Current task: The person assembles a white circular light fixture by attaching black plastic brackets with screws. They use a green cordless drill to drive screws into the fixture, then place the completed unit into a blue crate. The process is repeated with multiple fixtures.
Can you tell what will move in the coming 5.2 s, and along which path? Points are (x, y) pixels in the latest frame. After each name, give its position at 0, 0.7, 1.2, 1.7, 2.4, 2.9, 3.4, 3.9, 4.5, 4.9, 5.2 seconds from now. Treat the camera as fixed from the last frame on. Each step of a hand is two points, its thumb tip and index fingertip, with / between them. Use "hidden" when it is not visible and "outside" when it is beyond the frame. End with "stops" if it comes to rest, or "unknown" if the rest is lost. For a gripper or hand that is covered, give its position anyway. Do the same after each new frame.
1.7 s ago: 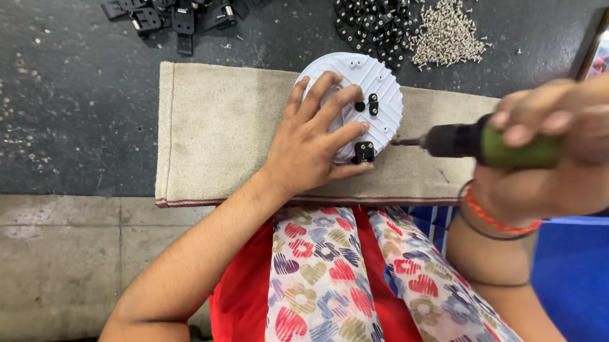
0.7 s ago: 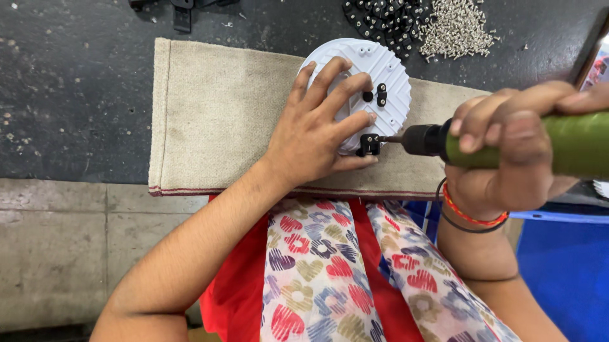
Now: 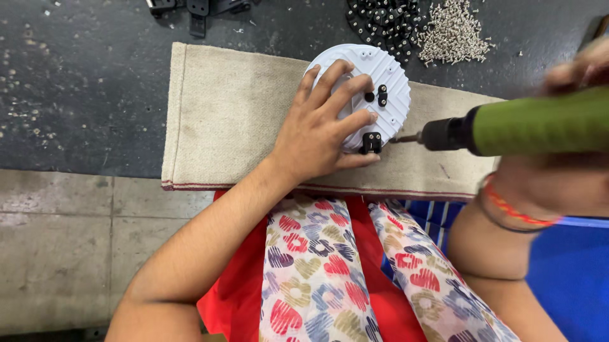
white circular light fixture: (358, 98) (361, 95) (363, 94) (363, 92) (363, 95) (344, 97) (331, 87) (338, 97) (357, 111) (361, 110) (363, 111)
green electric drill: (519, 125) (499, 137) (492, 133) (493, 134) (485, 135) outside outside (608, 130) (507, 156) (497, 153) (499, 156)
black plastic bracket: (371, 143) (373, 141) (376, 141) (377, 141) (376, 143) (349, 141) (329, 130) (333, 137) (365, 154) (369, 155) (371, 156)
left hand: (376, 157)/(366, 120) (375, 157)/(369, 118) (377, 157)/(370, 118) (378, 156)/(370, 117) (377, 158)/(370, 119) (349, 151)/(354, 115) (331, 143)/(311, 135) (335, 150)/(321, 144) (366, 165)/(363, 192) (370, 165)/(366, 193) (372, 167)/(368, 195)
right hand: outside/(595, 80) outside/(573, 95) outside/(572, 92) outside/(570, 89) outside/(562, 74) outside outside outside/(600, 103) (520, 180)/(580, 139) (534, 172)/(570, 146) (547, 166)/(574, 152)

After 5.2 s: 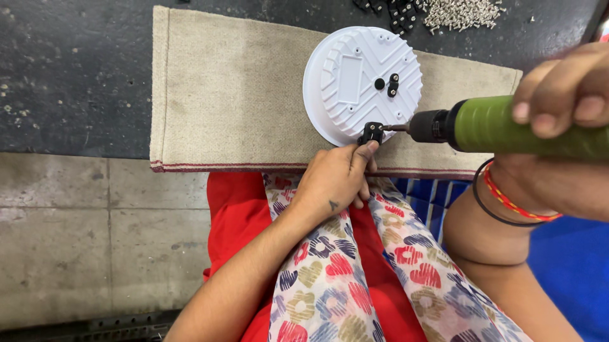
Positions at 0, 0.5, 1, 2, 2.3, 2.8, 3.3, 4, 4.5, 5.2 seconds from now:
white circular light fixture: (363, 86) (362, 86) (361, 86) (361, 86) (360, 86) (359, 113) (340, 81) stops
green electric drill: (509, 124) (504, 106) (523, 116) (521, 124) (533, 112) outside outside outside stops
black plastic bracket: (372, 133) (371, 133) (371, 132) (370, 133) (370, 132) (344, 121) (349, 17) stops
left hand: (373, 144)/(369, 174) (373, 143)/(369, 173) (371, 141)/(367, 171) (372, 143)/(368, 175) (370, 143)/(367, 170) (324, 106)/(297, 123) (362, 13)/outside (287, 3)/outside outside outside
right hand: (562, 132)/(592, 116) (564, 98)/(576, 92) outside/(608, 113) outside/(606, 84) outside outside outside (412, 76)/(412, 69) (394, 81)/(394, 77) (401, 94)/(401, 89)

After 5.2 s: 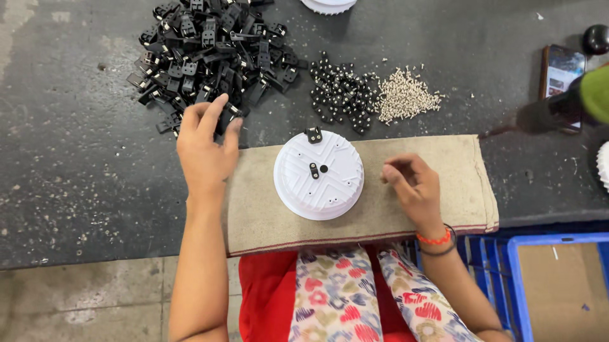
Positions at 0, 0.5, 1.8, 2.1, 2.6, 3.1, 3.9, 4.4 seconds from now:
black plastic bracket: (228, 116) (315, 223) (333, 208) (334, 210) (337, 211) (338, 209) (342, 206) (343, 206)
left hand: (241, 123)/(227, 99) (330, 225)/(306, 215) (340, 222)/(328, 205) (344, 217)/(323, 174) (342, 220)/(319, 167) (339, 218)/(322, 163) (345, 215)/(327, 162) (347, 213)/(328, 161)
right hand: (386, 170)/(386, 166) (331, 239)/(330, 226) (339, 231)/(347, 225) (336, 234)/(348, 232) (348, 257)/(367, 249) (408, 130)/(405, 125) (382, 158)/(380, 152) (366, 203)/(349, 195)

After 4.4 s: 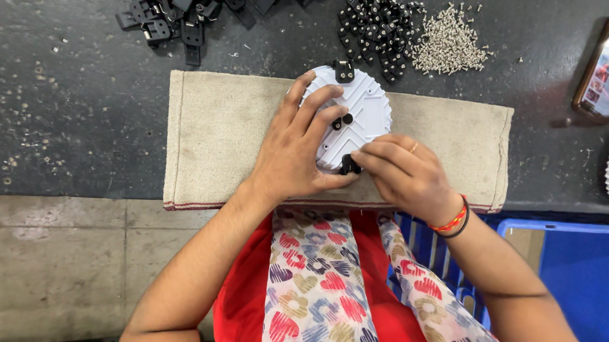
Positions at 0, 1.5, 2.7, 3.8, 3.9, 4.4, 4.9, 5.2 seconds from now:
left hand: (351, 172)/(343, 109) (355, 165)/(344, 100) (345, 161)/(341, 99) (350, 170)/(343, 108) (350, 169)/(342, 108) (351, 169)/(343, 108) (346, 171)/(344, 110) (342, 172)/(341, 112)
right hand: (374, 165)/(360, 154) (428, 70)/(431, 67) (351, 157)/(347, 145) (368, 172)/(355, 156) (367, 171)/(355, 156) (367, 172)/(353, 156) (356, 172)/(356, 162) (350, 172)/(350, 162)

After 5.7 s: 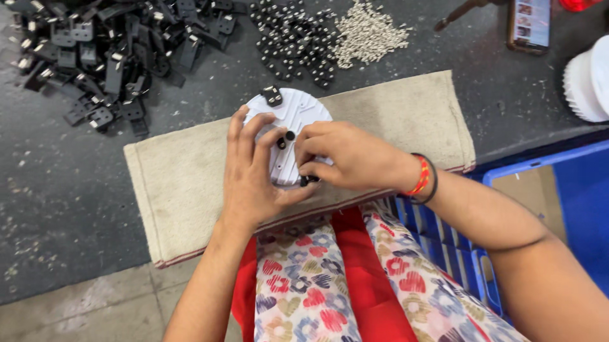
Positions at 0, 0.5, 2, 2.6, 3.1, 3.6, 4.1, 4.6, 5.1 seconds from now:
green electric drill: (463, 11) (463, 11) (470, 132) (463, 109) (461, 110) (471, 120) (459, 75) (463, 102) (464, 105)
black plastic bracket: (308, 180) (313, 170) (322, 166) stops
left hand: (312, 183)/(283, 131) (316, 176)/(285, 125) (327, 174)/(296, 121) stops
right hand: (315, 174)/(313, 169) (311, 158)/(316, 139) (456, 124)/(494, 78) (428, 105)/(468, 62) (444, 103)/(477, 62) (423, 129)/(456, 77) (418, 82)/(452, 42) (430, 100)/(468, 66) (427, 106)/(464, 68)

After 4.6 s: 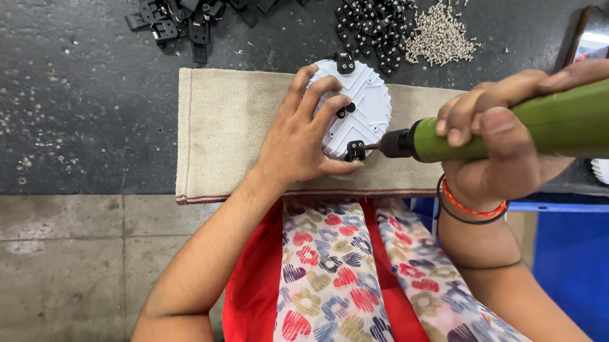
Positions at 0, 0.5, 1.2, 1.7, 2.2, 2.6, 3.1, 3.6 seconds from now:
white circular light fixture: (344, 109) (344, 109) (356, 128) (425, 202) outside outside outside hidden
green electric drill: (504, 130) (503, 134) (597, 112) outside stops
black plastic bracket: (344, 63) (344, 63) (327, 83) hidden hidden hidden hidden hidden
black plastic bracket: (355, 150) (358, 151) (307, 156) hidden hidden hidden hidden hidden
left hand: (355, 160)/(345, 98) (357, 160)/(347, 99) (324, 163)/(304, 105) (340, 192)/(362, 200) (343, 215)/(340, 220) (306, 214)/(299, 207) (368, 190)/(366, 177) (370, 89)/(366, 80)
right hand: (506, 112)/(553, 90) (500, 117)/(548, 91) (530, 170)/(563, 97) (394, 258)/(395, 237) (605, 157)/outside outside (481, 116)/(484, 112) (450, 122)/(454, 118)

